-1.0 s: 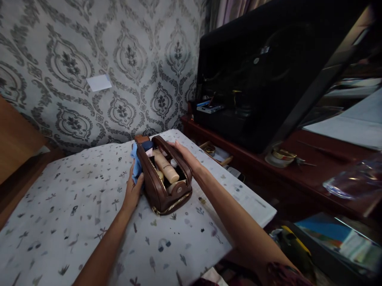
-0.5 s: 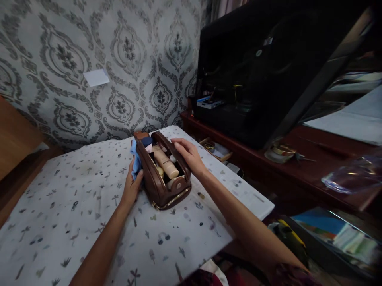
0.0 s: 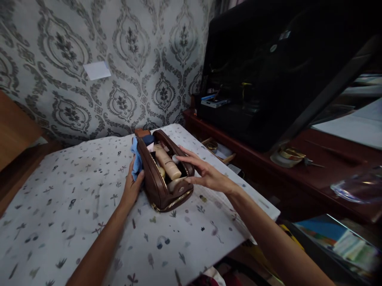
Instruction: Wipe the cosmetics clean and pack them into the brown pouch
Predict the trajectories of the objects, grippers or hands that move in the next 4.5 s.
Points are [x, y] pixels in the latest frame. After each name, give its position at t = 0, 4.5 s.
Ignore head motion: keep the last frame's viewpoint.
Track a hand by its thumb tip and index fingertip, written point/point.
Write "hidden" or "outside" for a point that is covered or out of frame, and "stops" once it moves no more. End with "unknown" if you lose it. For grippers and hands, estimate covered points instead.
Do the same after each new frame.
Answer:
blue cloth: [136, 157] [94, 185]
left hand: [143, 170]/[138, 155] [143, 123]/[143, 119]
right hand: [185, 180]/[175, 158] [172, 136]/[164, 130]

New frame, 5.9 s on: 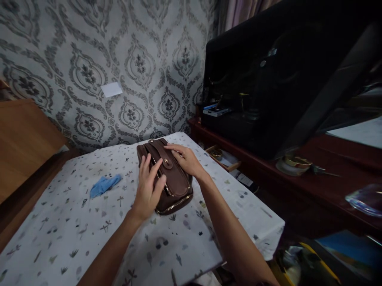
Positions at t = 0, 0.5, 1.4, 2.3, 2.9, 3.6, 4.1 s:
left hand: [164, 175]/[162, 158] [176, 188]/[168, 164] [166, 174]/[159, 156] [154, 169]/[158, 157] [140, 141]/[141, 149] unknown
right hand: [173, 151]/[162, 148] [173, 157]/[168, 151] [170, 164]/[166, 156] [160, 191]/[162, 164] [160, 192]/[160, 167] stops

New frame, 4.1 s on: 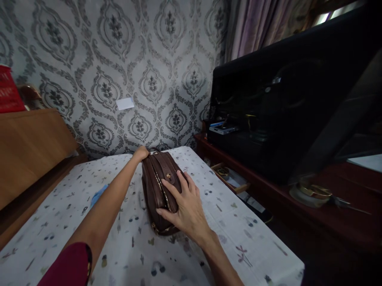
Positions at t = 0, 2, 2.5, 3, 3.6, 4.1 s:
right hand: [159, 209]/[163, 182] [142, 169]/[151, 160] stops

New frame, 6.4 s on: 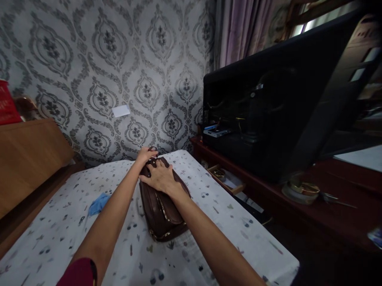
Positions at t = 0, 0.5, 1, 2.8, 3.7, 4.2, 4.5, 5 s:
left hand: [158, 147]/[157, 147] [156, 147]/[155, 148] [153, 155]/[151, 156] unknown
right hand: [138, 174]/[148, 168] [139, 176]/[147, 167] [140, 176]/[147, 166] [144, 181]/[150, 170] [141, 183]/[152, 167] [144, 182]/[152, 167] stops

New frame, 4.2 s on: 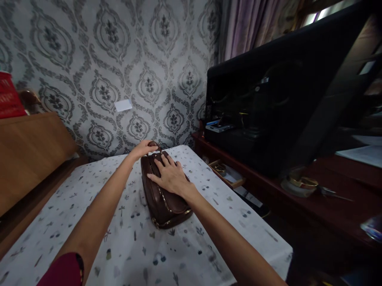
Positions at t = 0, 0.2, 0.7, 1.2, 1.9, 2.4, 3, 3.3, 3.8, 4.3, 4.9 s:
left hand: [158, 149]/[156, 148] [150, 153]/[146, 153] [152, 151]/[147, 155] [164, 150]/[159, 149] [160, 149]/[159, 151] [162, 153]/[163, 154] [151, 155]/[146, 157] [153, 155]/[148, 161] [154, 155]/[150, 161] [156, 153]/[155, 150] [165, 150]/[161, 151]
right hand: [147, 174]/[155, 160] [148, 174]/[152, 163] [148, 174]/[152, 162] [150, 176]/[154, 164] [150, 176]/[155, 166] [149, 177]/[155, 166] [152, 179]/[153, 169] [152, 179]/[154, 169] [151, 178]/[153, 169] [156, 181]/[158, 170] [159, 184]/[160, 172]

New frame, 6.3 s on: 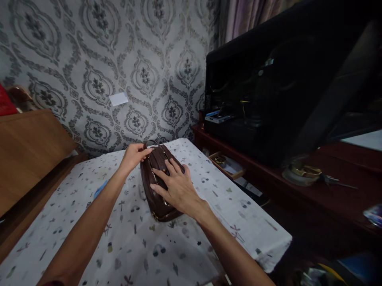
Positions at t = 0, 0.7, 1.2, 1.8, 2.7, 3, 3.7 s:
left hand: [154, 150]/[147, 155] [151, 153]/[154, 138] [164, 149]/[162, 149] [167, 152]/[165, 156] [151, 158]/[149, 159] [152, 158]/[147, 163] [152, 160]/[151, 157]
right hand: [152, 184]/[154, 170] [156, 184]/[160, 167] [157, 186]/[160, 170] [157, 185]/[160, 170] [157, 193]/[160, 175] [158, 193]/[159, 174] [159, 191]/[161, 175]

